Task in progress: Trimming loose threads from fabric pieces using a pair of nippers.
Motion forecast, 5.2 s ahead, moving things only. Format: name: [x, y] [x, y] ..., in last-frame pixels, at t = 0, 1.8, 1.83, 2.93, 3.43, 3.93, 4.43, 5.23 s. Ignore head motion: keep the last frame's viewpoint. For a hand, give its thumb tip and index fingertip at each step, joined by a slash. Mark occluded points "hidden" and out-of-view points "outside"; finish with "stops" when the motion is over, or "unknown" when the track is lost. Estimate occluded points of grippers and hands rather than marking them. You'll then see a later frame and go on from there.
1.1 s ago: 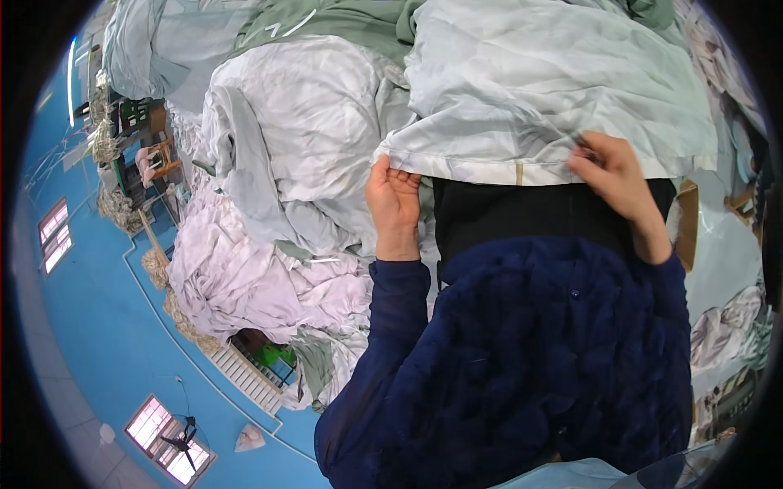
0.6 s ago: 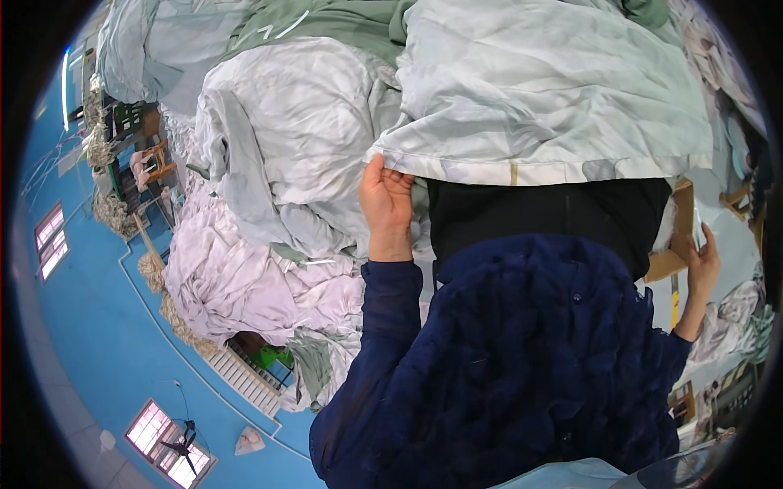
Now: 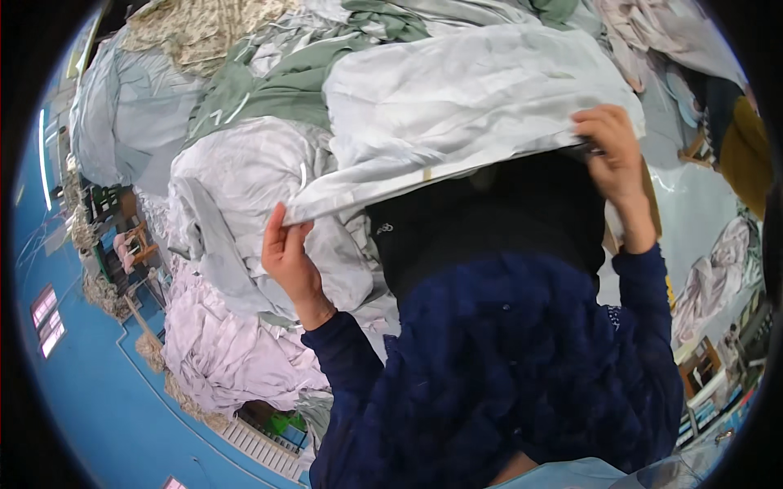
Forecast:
green and white duvet cover: [471, 108] [469, 94] [470, 93] [502, 96] [500, 84] [495, 92] [494, 94] [525, 87]
black thread nippers: [590, 148] [607, 65] [607, 66] [607, 69] [557, 54] [532, 63] [538, 68] [639, 135]
left hand: [296, 222]/[280, 204] [320, 88]/[320, 97] [319, 89]/[320, 97] [509, 69]/[502, 68] [513, 58]/[513, 59] [508, 59]/[513, 62] [509, 62]/[512, 63] [486, 41]/[485, 42]
right hand: [595, 147]/[582, 129] [593, 67]/[593, 73] [591, 66]/[592, 73] [588, 68]/[593, 79] [538, 59]/[543, 53] [522, 64]/[526, 62] [528, 67]/[532, 68] [628, 125]/[634, 107]

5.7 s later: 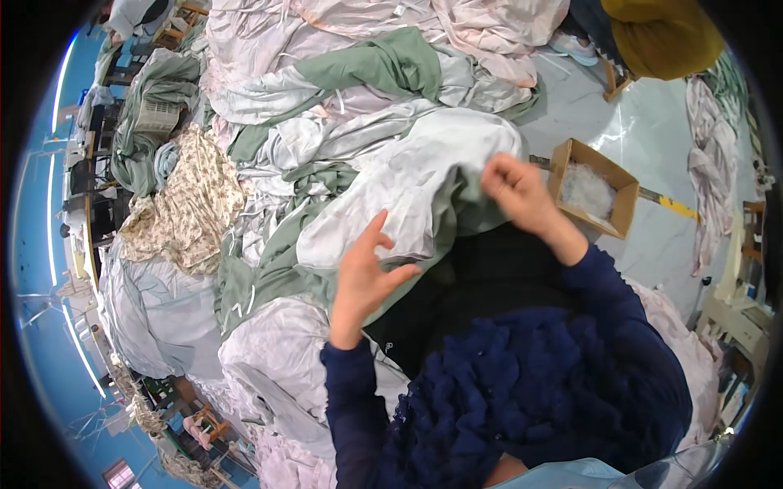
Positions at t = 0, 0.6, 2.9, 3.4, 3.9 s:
green and white duvet cover: [416, 189] [361, 279] [400, 195] [419, 203] [421, 218]
black thread nippers: [532, 165] [543, 195] hidden hidden hidden
left hand: [419, 272]/[397, 226] [478, 241]/[466, 220] [239, 324]/[233, 311] [272, 311]/[270, 308] [279, 303]/[278, 300]
right hand: [483, 183]/[485, 185] [518, 198]/[495, 181] unknown

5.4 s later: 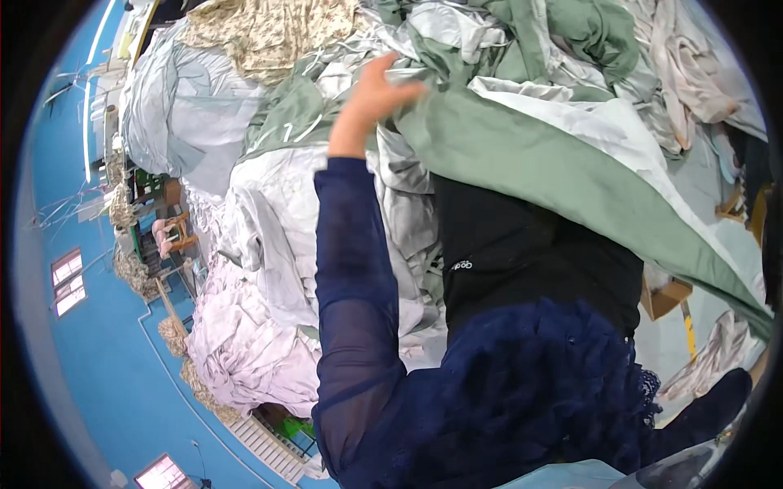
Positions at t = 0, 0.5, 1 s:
green and white duvet cover: hidden [608, 165] [323, 10]
left hand: [426, 97]/[410, 61] [544, 113]/[542, 97] [80, 162]/[81, 144]

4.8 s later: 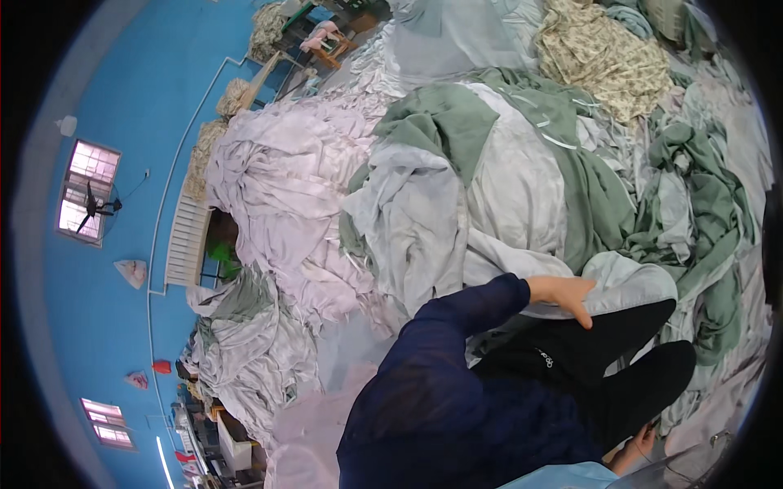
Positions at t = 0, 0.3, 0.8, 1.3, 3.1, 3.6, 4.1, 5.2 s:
green and white duvet cover: [471, 202] [463, 206] [502, 149] [519, 206] [536, 202] stops
green and white duvet cover: [691, 214] [691, 214] [691, 214] [691, 214] [691, 214] [693, 240] [695, 228] [703, 290]
black thread nippers: hidden hidden hidden [681, 456] hidden hidden [727, 190] hidden
left hand: [587, 317]/[595, 295] [620, 274]/[614, 270] [301, 39]/[290, 36] [455, 157]/[440, 149] [668, 327]/[680, 313] [679, 288]/[687, 281] [679, 298]/[689, 283] [684, 114]/[692, 114]
right hand: [646, 423]/[649, 417] [654, 424]/[657, 418] [663, 427]/[664, 424] [682, 446]/[678, 443] [722, 258]/[724, 252] [678, 184]/[671, 175] [715, 184]/[715, 178] [650, 424]/[666, 410]

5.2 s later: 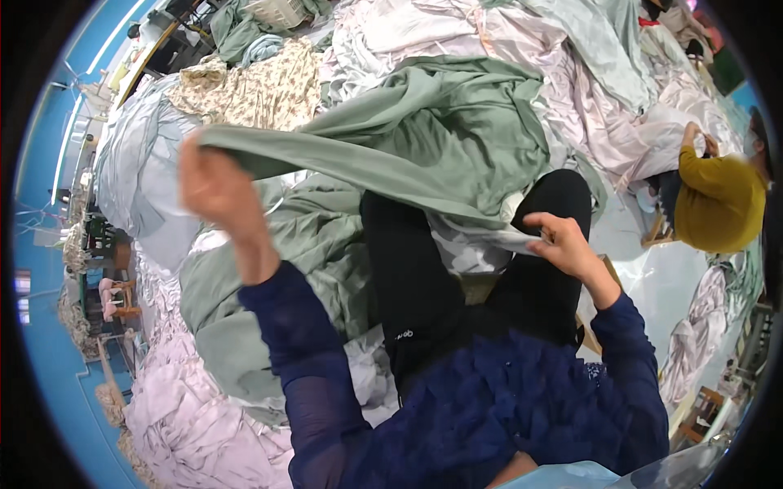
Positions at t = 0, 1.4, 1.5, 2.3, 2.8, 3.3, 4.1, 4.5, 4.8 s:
green and white duvet cover: [434, 141] [401, 122] [403, 121] [452, 176] [456, 201] [451, 206] [450, 218] [447, 212] [449, 200]
black thread nippers: hidden [444, 153] [447, 154] [620, 234] [583, 246] [566, 256] [519, 260] [521, 238] [527, 222]
left hand: [206, 144]/[212, 131] [233, 82]/[254, 60] [216, 81]/[236, 58] [304, 275]/[308, 261] [486, 270]/[492, 248] [520, 253]/[511, 253] [492, 265]/[493, 263] [486, 264]/[481, 245] [478, 238]/[477, 230]
right hand: [535, 242]/[529, 220] [425, 161]/[431, 140] [426, 164]/[430, 150] [620, 231]/[619, 222] [580, 242]/[578, 232] [565, 252]/[564, 242] [511, 259]/[508, 241] [520, 240]/[515, 228] [519, 224]/[519, 221]

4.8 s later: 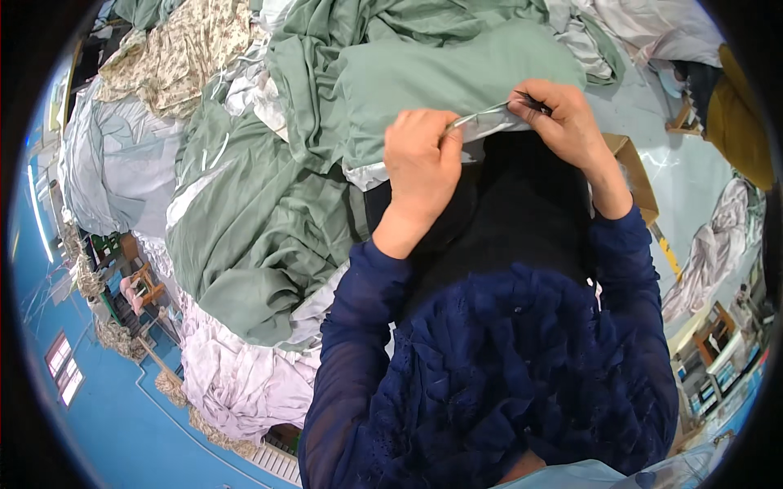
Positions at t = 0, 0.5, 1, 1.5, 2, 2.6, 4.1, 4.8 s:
green and white duvet cover: [428, 73] [435, 49] [452, 56] [448, 58] [439, 80] [441, 70] [353, 80] [337, 97]
black thread nippers: [531, 104] [523, 92] [571, 148] [468, 245] [558, 128] [621, 142] [590, 1] [401, 57]
left hand: [459, 129]/[456, 119] [468, 103]/[467, 104] [285, 164]/[285, 161] [488, 181]/[496, 140] [491, 187]/[511, 175] [502, 192]/[523, 183] [174, 395]/[174, 399] [219, 373]/[222, 368]
right hand: [520, 106]/[520, 101] [506, 98]/[507, 90] [568, 133]/[566, 112] [487, 215]/[470, 202] [533, 125]/[538, 107] [620, 132]/[631, 121] [596, 6]/outside [403, 62]/[396, 57]

